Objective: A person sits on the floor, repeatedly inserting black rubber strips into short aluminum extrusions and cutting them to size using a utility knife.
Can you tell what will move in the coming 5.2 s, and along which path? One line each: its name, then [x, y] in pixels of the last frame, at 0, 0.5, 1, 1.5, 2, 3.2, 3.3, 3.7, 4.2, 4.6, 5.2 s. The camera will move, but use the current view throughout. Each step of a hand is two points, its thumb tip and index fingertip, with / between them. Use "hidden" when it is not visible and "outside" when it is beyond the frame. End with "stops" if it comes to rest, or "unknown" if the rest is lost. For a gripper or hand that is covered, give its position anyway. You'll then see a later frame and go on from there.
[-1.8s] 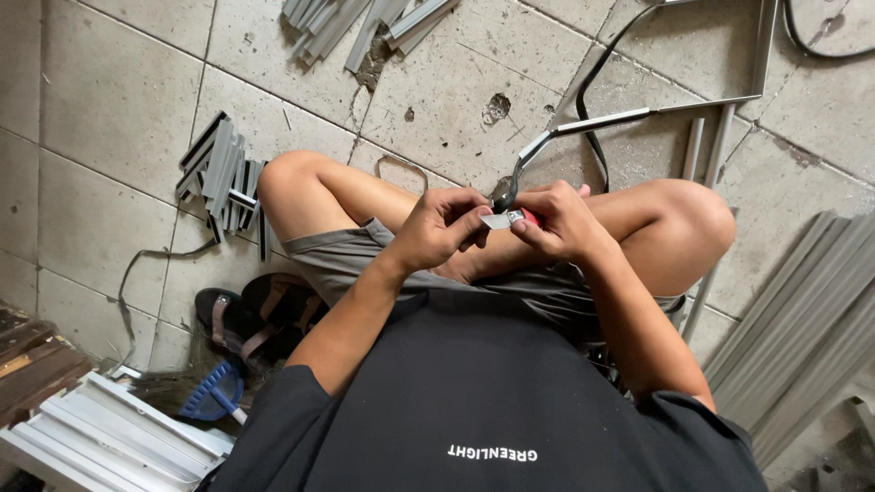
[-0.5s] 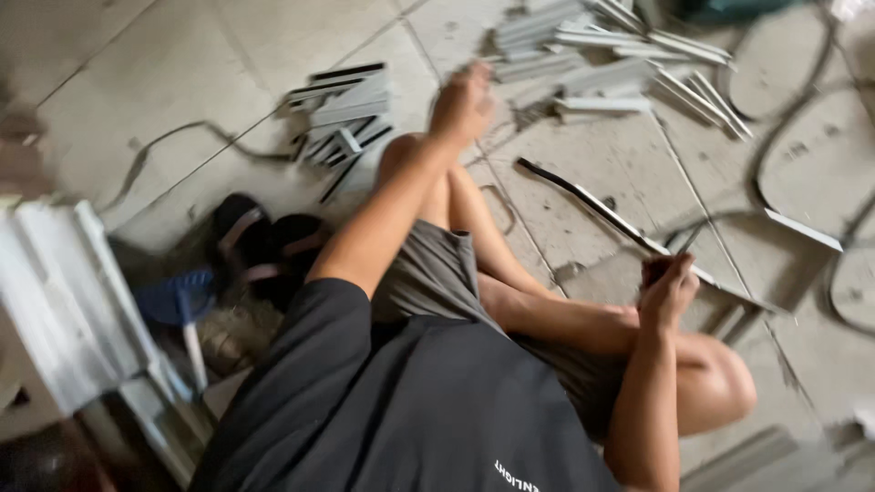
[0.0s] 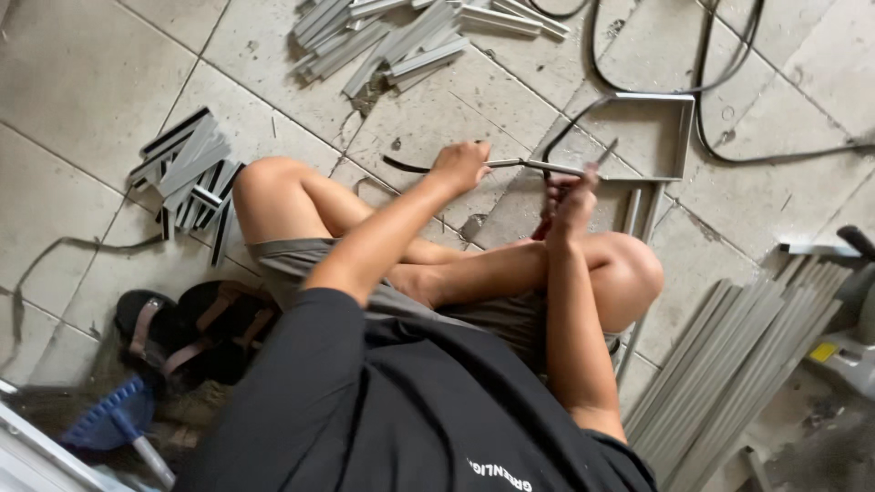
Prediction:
red utility knife: [580, 178] [582, 189] [595, 196] [606, 197] [614, 200] [571, 198] [571, 199] [572, 202] stops
long black rubber strip: [554, 141] [565, 149] [560, 157] [555, 162] [551, 164] [548, 161] [549, 162] [550, 160] stops
short aluminum extrusion: [489, 164] [524, 206] [532, 220] [532, 229] [532, 246] [504, 239] [505, 239] [512, 239] [522, 239] [521, 237] [512, 235]
left hand: [492, 171]/[481, 162] [536, 193]/[537, 200] [544, 206]/[543, 223] [538, 224]/[532, 244] [532, 248]/[528, 267] [520, 216]/[520, 236] [521, 216]/[521, 236] [527, 215]/[525, 240] [537, 209]/[525, 242] [535, 206]/[524, 239] [529, 212]/[523, 241]
right hand: [593, 166]/[551, 181] [554, 172]/[555, 184] [566, 177]/[561, 186] [580, 173]/[575, 180] [592, 175]/[586, 185] [537, 191]/[534, 199] [538, 192]/[535, 200] [538, 189]/[533, 197] [558, 182]/[553, 191] stops

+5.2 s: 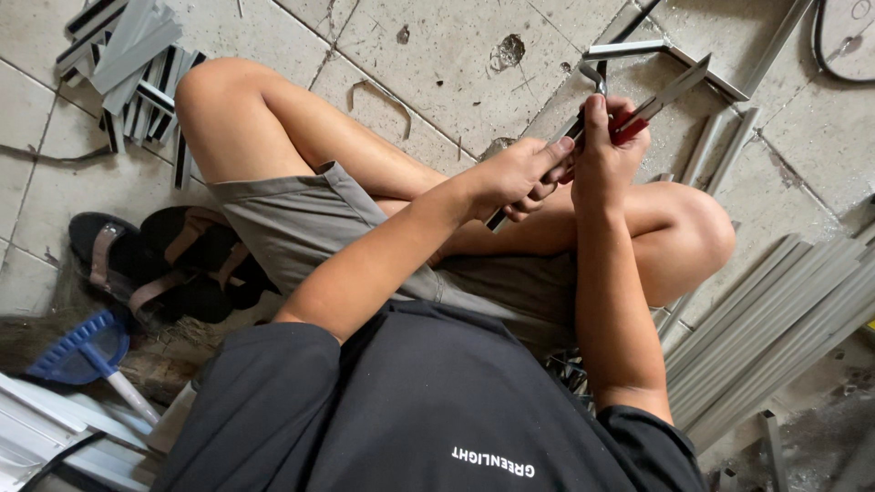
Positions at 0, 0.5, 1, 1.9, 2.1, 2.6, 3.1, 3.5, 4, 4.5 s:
red utility knife: [632, 126] [629, 126] [593, 136] [551, 160] [567, 143] [561, 171] [665, 134] [657, 141] [637, 130] [656, 133]
long black rubber strip: [603, 64] [603, 66] [601, 63] [604, 65] [609, 58] [609, 58] [609, 58] [618, 45] [643, 31] [575, 66]
short aluminum extrusion: [545, 167] [540, 166] [535, 136] [509, 190] [500, 203] [393, 135] [128, 27] stops
short aluminum extrusion: [589, 72] [589, 72] [589, 72] [589, 72] [589, 72] [589, 72] [589, 72] [554, 82] [608, 165] [587, 169]
left hand: [572, 137]/[558, 175] [568, 138]/[560, 175] [540, 122]/[538, 156] [523, 202]/[528, 217] [523, 193]/[516, 231] [455, 184]/[444, 144] outside [575, 91]/[571, 77] [585, 129]/[577, 143] [583, 150]/[581, 175]
right hand: [600, 99]/[590, 109] [591, 100]/[581, 116] [572, 122]/[563, 153] [537, 155]/[553, 175] [577, 128]/[560, 167] [573, 184]/[532, 180] [722, 141]/[636, 120] [707, 121]/[658, 111] [612, 95]/[601, 109] [624, 89]/[620, 112]

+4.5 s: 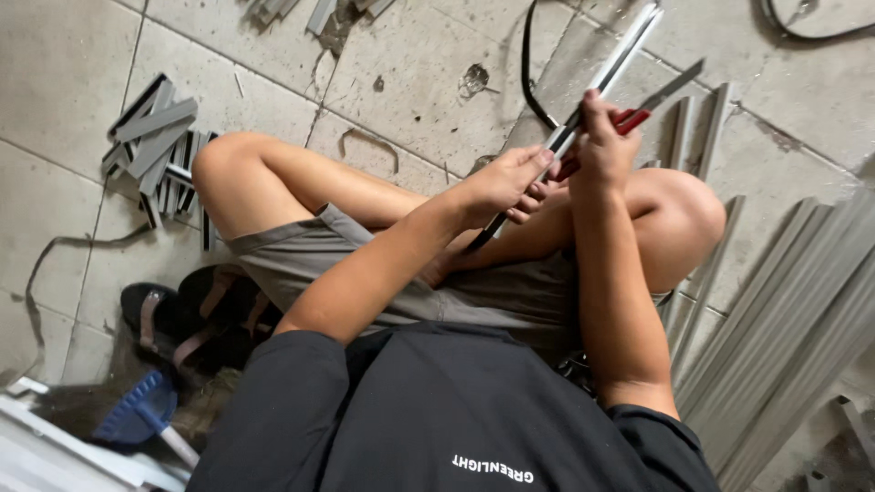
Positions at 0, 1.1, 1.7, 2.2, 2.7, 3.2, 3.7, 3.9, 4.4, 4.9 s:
red utility knife: [630, 122] [619, 117] [592, 121] [595, 124] [593, 125] [588, 127] [591, 125] [588, 125] [582, 134] [561, 152]
short aluminum extrusion: [544, 161] [487, 167] [462, 165] [471, 163] [467, 161] [459, 165] [455, 165] [451, 166] [438, 166] [427, 155]
left hand: [555, 149]/[559, 172] [534, 161]/[534, 188] [526, 142]/[535, 165] [531, 142]/[542, 167] [530, 139]/[539, 166] [519, 141]/[528, 168] [518, 142]/[525, 164] [515, 146]/[521, 164] [498, 145]/[502, 165] [486, 142]/[487, 169]
right hand: [589, 88]/[591, 110] [583, 92]/[573, 106] [552, 103]/[543, 113] [553, 107]/[547, 119] [550, 106]/[543, 117] [545, 113]/[542, 122] [542, 114]/[542, 125] [537, 117]/[540, 128] [531, 121]/[534, 137] [513, 138]/[512, 147]

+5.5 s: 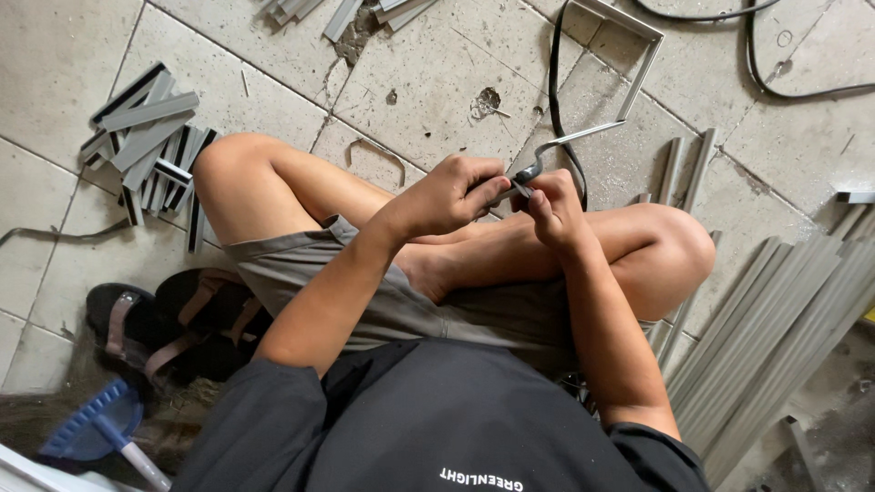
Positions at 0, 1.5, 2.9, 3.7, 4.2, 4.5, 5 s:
red utility knife: [528, 194] [645, 169] [652, 163] [608, 168] [606, 166] [608, 165] [594, 171]
long black rubber strip: [554, 96] [533, 73] [553, 136] [560, 113] stops
short aluminum extrusion: [591, 131] [557, 134] [532, 220] [526, 211] [524, 211] [525, 211] [516, 207]
left hand: [504, 174]/[492, 203] [547, 146]/[546, 138] [544, 225]/[534, 240] [537, 209]/[530, 226] [539, 211]/[532, 227] [539, 212]/[533, 228] [528, 202]/[524, 221]
right hand: [527, 188]/[530, 212] [705, 166]/[628, 147] [621, 134]/[622, 141] [571, 148]/[564, 157] [572, 144]/[562, 157] [573, 143]/[564, 157] [550, 156]/[553, 169]

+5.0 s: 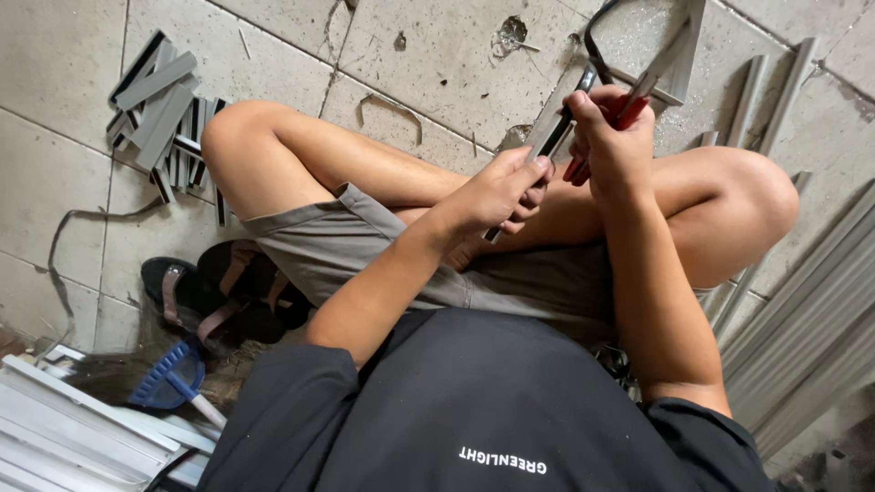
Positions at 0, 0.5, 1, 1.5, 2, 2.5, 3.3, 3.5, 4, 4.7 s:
red utility knife: [630, 109] [624, 109] [624, 108] [607, 127] [550, 161] [541, 174] [529, 151] [557, 105] [654, 86] [622, 104]
long black rubber strip: [591, 38] [591, 40] [590, 40] [598, 37] [618, 27] [617, 26] [622, 29] [622, 29] [645, 6] [588, 61]
short aluminum extrusion: [540, 159] [533, 158] [532, 157] [523, 140] [505, 151] [492, 179] [175, 71] hidden hidden hidden
short aluminum extrusion: [648, 90] [648, 90] [648, 90] [648, 90] [648, 90] [648, 90] [648, 90] [648, 90] [696, 97] [558, 163]
short aluminum extrusion: [689, 48] [689, 48] [689, 48] [689, 48] [689, 48] [689, 48] [689, 48] [689, 48] [674, 31] [633, 8]
left hand: [547, 154]/[543, 177] [549, 149]/[544, 174] [542, 147]/[539, 173] [527, 149]/[535, 163] [512, 150]/[512, 177] [505, 174]/[503, 204] [196, 92]/[177, 60] [357, 38]/outside [570, 74]/[562, 83] [551, 139]/[553, 170]
right hand: [575, 96]/[580, 111] [569, 98]/[577, 123] [561, 105]/[577, 131] [548, 118]/[557, 137] [543, 163]/[528, 164] [522, 192]/[541, 183] [501, 149]/[540, 167] [544, 90]/[538, 115] [630, 56]/[623, 74] [577, 94]/[574, 104]

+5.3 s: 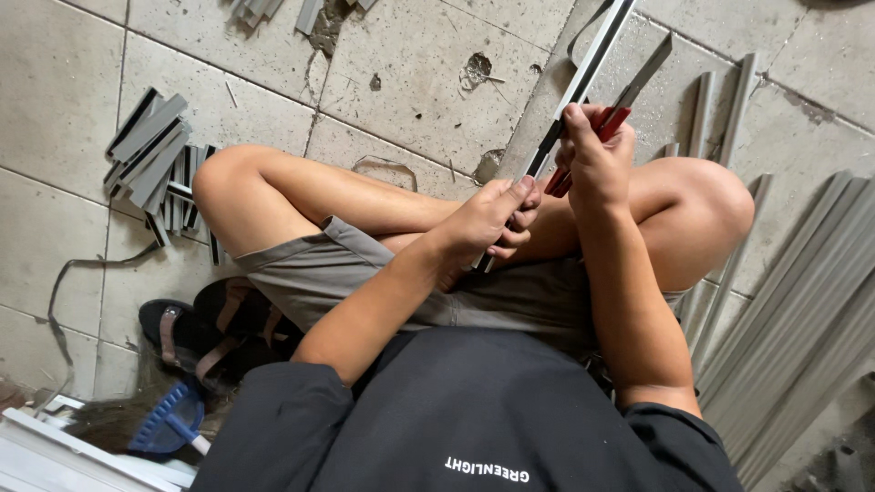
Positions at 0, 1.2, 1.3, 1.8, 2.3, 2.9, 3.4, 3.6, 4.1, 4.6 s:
red utility knife: [614, 122] [588, 133] [589, 132] [586, 136] [611, 126] [591, 130] [598, 125] [572, 139] [583, 139] [583, 140]
long black rubber strip: [558, 126] [538, 117] [541, 108] [547, 105] [561, 126] [563, 99] [573, 92] [546, 86] stops
short aluminum extrusion: [526, 184] [522, 178] [530, 173] [567, 167] [591, 190] [547, 200] [544, 200] [518, 204] [522, 181] [527, 179]
short aluminum extrusion: [602, 48] [532, 44] [533, 39] [545, 38] [561, 32] [565, 28] hidden hidden hidden hidden
left hand: [530, 171]/[530, 202] [517, 154]/[527, 194] [522, 155]/[531, 189] [523, 159]/[530, 196] [524, 180]/[532, 218] [519, 165]/[529, 205] [522, 173]/[523, 211] [509, 155]/[521, 195] [518, 151]/[525, 191] [520, 151]/[525, 191]
right hand: [568, 107]/[563, 120] [541, 125]/[541, 136] [540, 121]/[538, 132] [545, 123]/[541, 130] [569, 106]/[562, 116] [543, 116]/[543, 120] [555, 108]/[556, 115] [523, 136]/[528, 145] [539, 128]/[535, 136] [540, 123]/[537, 130]

